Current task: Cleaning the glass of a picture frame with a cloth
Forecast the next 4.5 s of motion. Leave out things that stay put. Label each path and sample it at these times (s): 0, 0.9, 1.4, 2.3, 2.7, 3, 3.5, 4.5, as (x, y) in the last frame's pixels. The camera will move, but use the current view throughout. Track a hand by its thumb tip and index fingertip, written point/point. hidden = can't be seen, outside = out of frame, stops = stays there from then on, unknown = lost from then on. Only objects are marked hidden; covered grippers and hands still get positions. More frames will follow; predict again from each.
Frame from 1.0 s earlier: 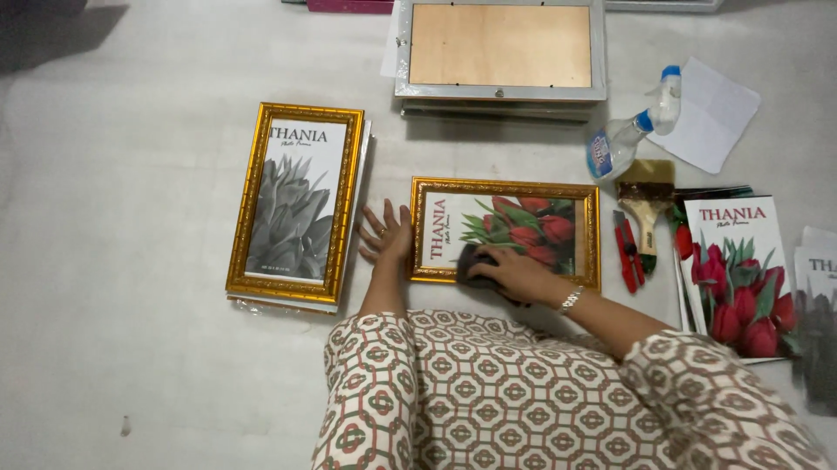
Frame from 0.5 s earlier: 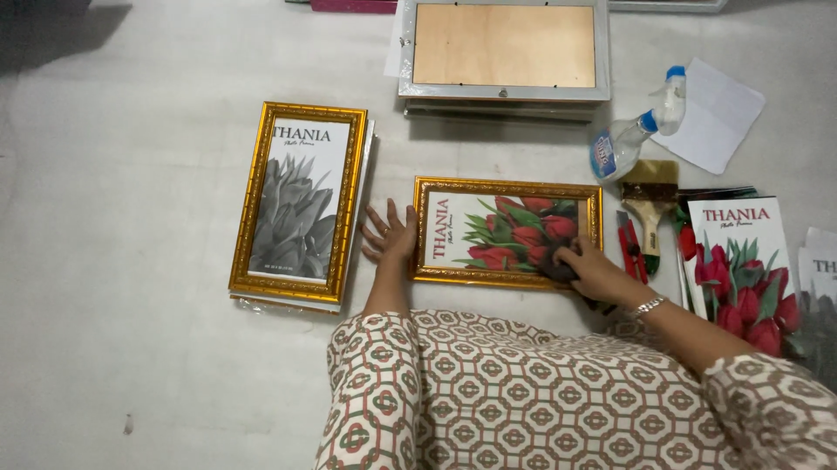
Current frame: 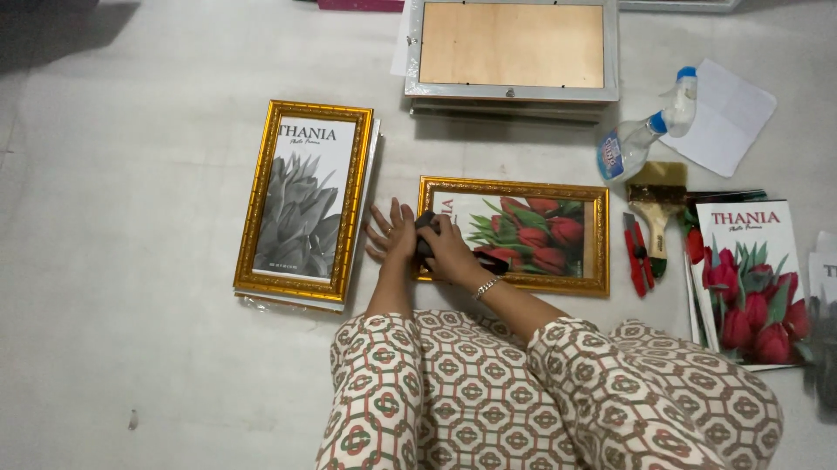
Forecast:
dark cleaning cloth: (429, 235) (480, 229) (486, 207) (433, 189) (582, 202) (566, 267) (464, 261) (432, 239)
right hand: (429, 258)/(419, 232) (481, 248)/(480, 225) (496, 227)/(478, 203) (439, 214)/(420, 190) (586, 228)/(577, 198) (569, 287)/(559, 256) (474, 290)/(460, 259) (434, 268)/(423, 238)

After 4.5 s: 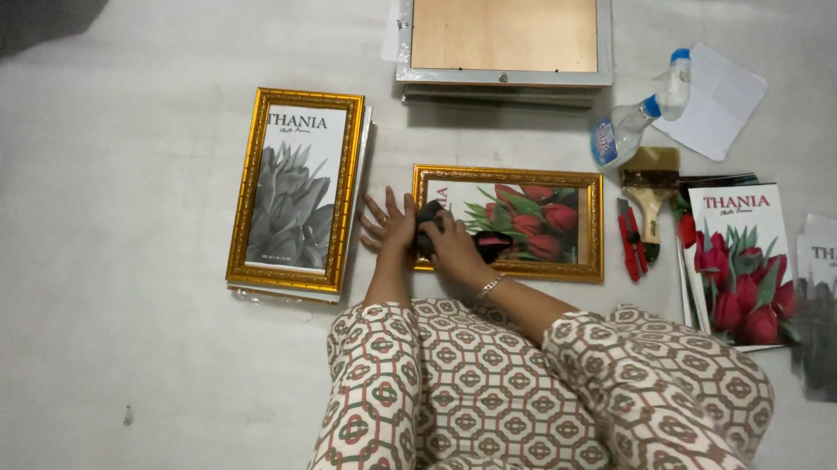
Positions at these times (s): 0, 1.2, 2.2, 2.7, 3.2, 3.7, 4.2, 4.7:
dark cleaning cloth: (432, 227) (571, 246) (609, 239) (640, 229) (634, 269) (638, 254) stops
gold picture frame with red tulip print: (507, 223) (507, 223) (505, 222) (509, 220) (511, 222) (505, 216) (504, 215) (511, 201)
left hand: (409, 194)/(385, 192) (419, 213)/(387, 193) (420, 224)/(402, 211) (418, 221)/(403, 211) (413, 217)/(406, 207) (417, 222)/(409, 198) (412, 213)/(406, 194) (412, 205)/(402, 176)
right hand: (435, 256)/(423, 226) (570, 261)/(560, 233) (595, 232)/(608, 213) (632, 222)/(654, 203) (603, 212)/(620, 201) (565, 214)/(586, 194) (592, 202)/(601, 192) (611, 193)/(617, 181)

